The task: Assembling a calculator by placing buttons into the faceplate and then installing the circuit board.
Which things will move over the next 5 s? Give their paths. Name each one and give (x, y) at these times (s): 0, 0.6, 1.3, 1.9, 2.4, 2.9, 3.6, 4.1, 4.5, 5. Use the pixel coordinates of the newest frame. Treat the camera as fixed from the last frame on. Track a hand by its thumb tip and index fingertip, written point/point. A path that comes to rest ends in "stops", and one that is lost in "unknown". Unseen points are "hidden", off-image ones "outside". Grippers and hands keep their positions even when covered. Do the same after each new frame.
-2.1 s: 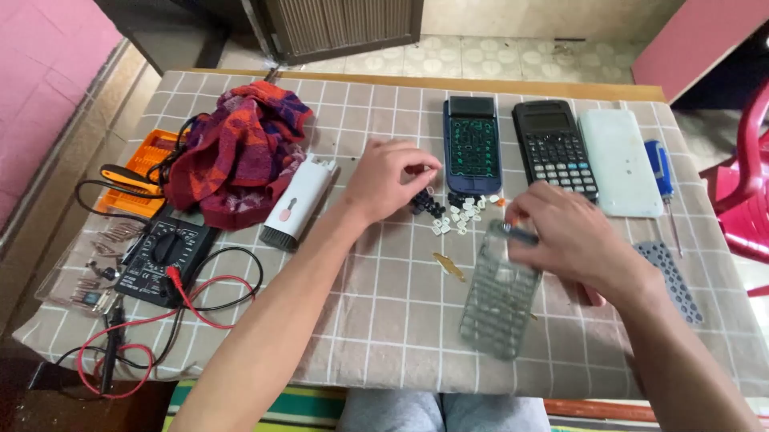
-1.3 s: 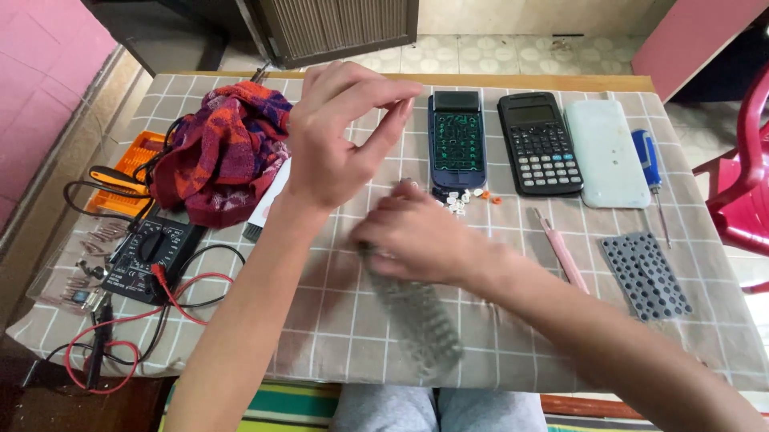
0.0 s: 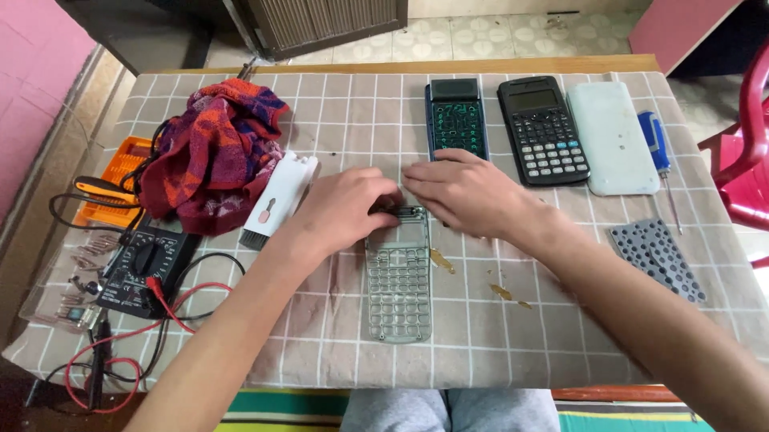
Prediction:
grey calculator faceplate: (399, 275) (398, 274) (398, 278) (392, 282) (378, 282) (375, 280) (382, 274) (369, 293) (366, 279) (369, 232)
small dark battery: (406, 212) (398, 211) (384, 213) (389, 191) (394, 173) (384, 168) stops
pink pen-shaped cleaning tool: (563, 257) (563, 257) (563, 257) (563, 257) (563, 257) (563, 257) (548, 269) (533, 246) (490, 260) (464, 175)
left hand: (399, 222)/(394, 204) (377, 198)/(359, 196) (378, 227)/(369, 214) (370, 229)/(369, 208) (375, 228)/(365, 216) (378, 209)/(372, 205) (434, 283)/(376, 222) (397, 333)/(431, 240) (405, 334)/(414, 253) (415, 273)/(407, 207)
right hand: (416, 202)/(406, 192) (436, 195)/(439, 184) (384, 225)/(376, 217) (385, 223)/(377, 218) (370, 171)/(380, 154) (526, 199)/(565, 209) (577, 275)/(545, 257) (541, 232)/(505, 253) (483, 272)/(460, 257) (440, 202)/(435, 187)

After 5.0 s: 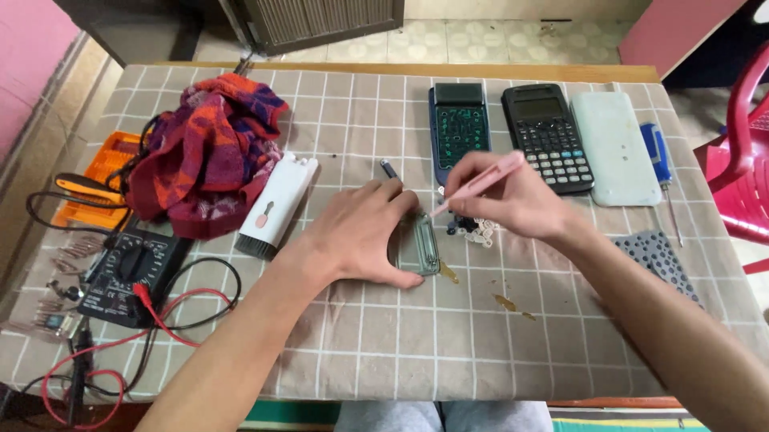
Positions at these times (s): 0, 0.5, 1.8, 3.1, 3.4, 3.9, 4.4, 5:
grey calculator faceplate: (373, 240) (380, 243) (379, 250) (381, 249) (385, 241) (388, 238) (391, 229) (390, 229)
pink pen-shaped cleaning tool: (476, 185) (485, 207) (467, 216) (455, 235) (460, 215) (469, 194) (475, 206) (493, 201)
left hand: (420, 284)/(412, 214) (433, 294)/(426, 216) (432, 291)/(424, 226) (435, 290)/(425, 228) (442, 282)/(438, 223) (449, 273)/(444, 212) (444, 266)/(444, 212) (441, 269)/(427, 226)
right hand: (448, 211)/(443, 196) (460, 222)/(459, 214) (448, 230)/(446, 231) (437, 243)/(446, 237) (437, 229)/(448, 222) (457, 210)/(459, 184) (456, 219)/(468, 206) (464, 200)/(474, 196)

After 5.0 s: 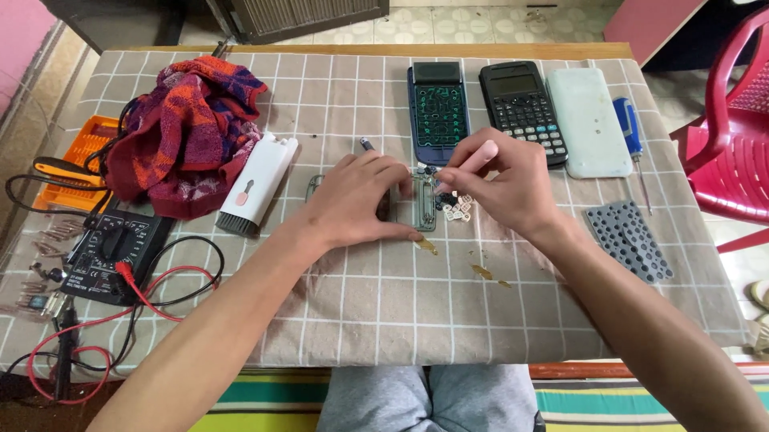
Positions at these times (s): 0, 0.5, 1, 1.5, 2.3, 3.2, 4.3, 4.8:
pink pen-shaped cleaning tool: (466, 168) (459, 175) (461, 170) (460, 165) (457, 168) (447, 166) (443, 176) (444, 174)
right hand: (440, 170)/(449, 164) (431, 182)/(437, 183) (436, 169)/(436, 172) (443, 151)/(434, 173) (447, 152)/(433, 171) (436, 175)/(434, 168) (431, 180)/(420, 173) (427, 180)/(423, 175)

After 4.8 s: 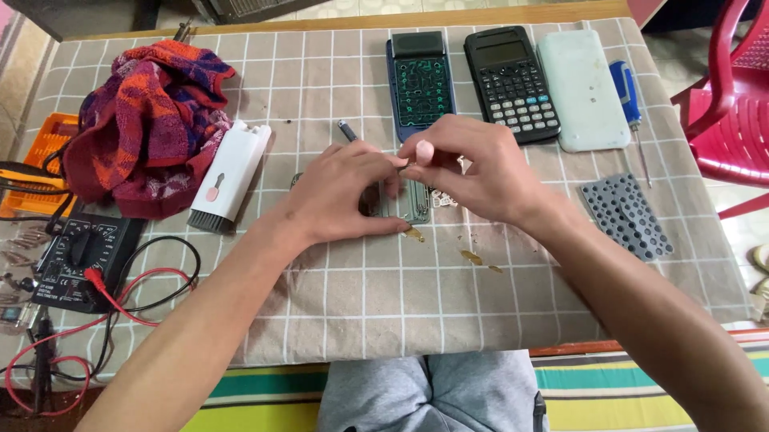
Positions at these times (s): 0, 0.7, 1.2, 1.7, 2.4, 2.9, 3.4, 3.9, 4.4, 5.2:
grey calculator faceplate: (359, 198) (360, 198) (360, 198) (360, 200) (355, 200) (353, 197) (356, 197) (337, 192) stops
pink pen-shaped cleaning tool: (423, 156) (440, 138) (433, 150) (438, 152) (441, 156) (445, 160) (447, 146) (444, 144) (459, 136) (371, 120)
left hand: (405, 227)/(390, 200) (408, 225)/(391, 199) (408, 224)/(389, 197) (405, 235)/(392, 201) (401, 229)/(389, 199) (400, 226)/(388, 201) (403, 224)/(387, 199) (360, 213)/(385, 146) (379, 224)/(383, 157) (378, 227)/(365, 162)
right hand: (405, 164)/(401, 158) (415, 150)/(418, 147) (418, 156)/(424, 162) (418, 161)/(424, 159) (429, 157)/(431, 160) (437, 152)/(433, 155) (433, 141)/(436, 157) (449, 134)/(443, 131) (451, 119)/(449, 137) (351, 124)/(379, 133)

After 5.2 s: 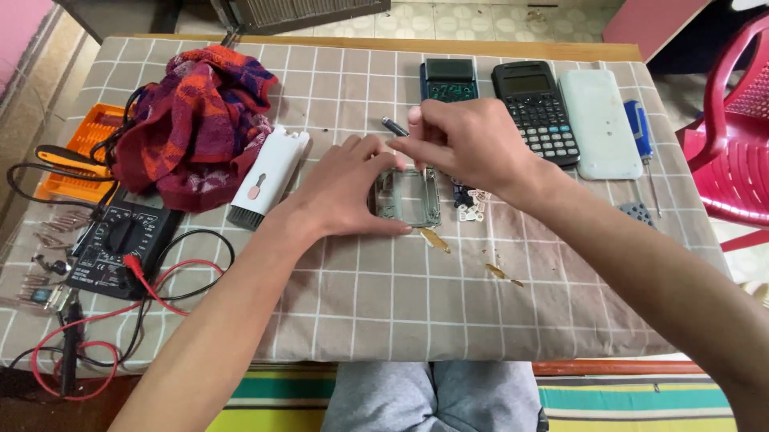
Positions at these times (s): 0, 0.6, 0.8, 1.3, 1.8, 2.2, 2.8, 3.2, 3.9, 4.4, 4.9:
pink pen-shaped cleaning tool: (417, 134) (412, 137) (409, 166) (431, 170) (443, 176) (457, 173) (457, 171) (462, 171) (466, 161) (471, 150) (474, 138)
right hand: (398, 137)/(422, 147) (393, 131)/(418, 152) (396, 162)/(424, 176) (419, 155)/(441, 188) (430, 167)/(451, 196) (432, 162)/(456, 193) (437, 161)/(455, 189) (436, 162)/(458, 190) (449, 148)/(463, 172) (457, 130)/(470, 161) (460, 126)/(472, 146)

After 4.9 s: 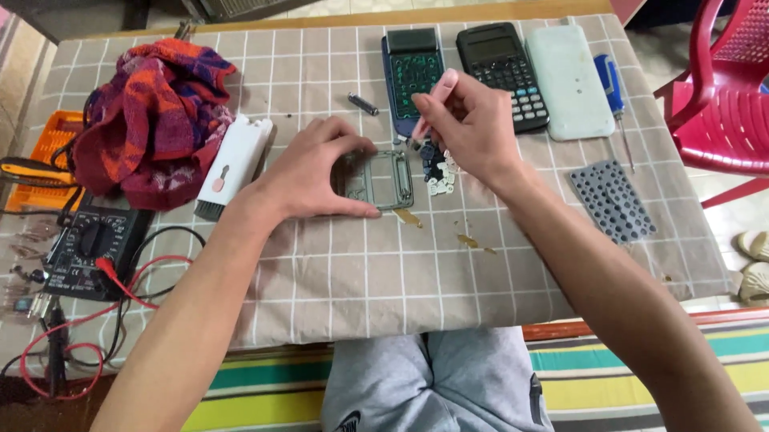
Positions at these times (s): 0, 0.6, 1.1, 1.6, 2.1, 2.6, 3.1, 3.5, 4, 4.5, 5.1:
pink pen-shaped cleaning tool: (431, 108) (435, 125) (433, 142) (444, 147) (443, 148) (451, 141) (442, 136) (449, 141) (445, 139) (463, 115) (435, 124)
right hand: (416, 97)/(430, 117) (444, 105)/(434, 116) (435, 134)/(429, 141) (445, 144)/(438, 146) (449, 139)/(443, 146) (459, 134)/(450, 139) (455, 124)/(446, 131) (462, 122)/(447, 138) (454, 127)/(445, 134) (476, 91)/(455, 106) (421, 103)/(424, 129)

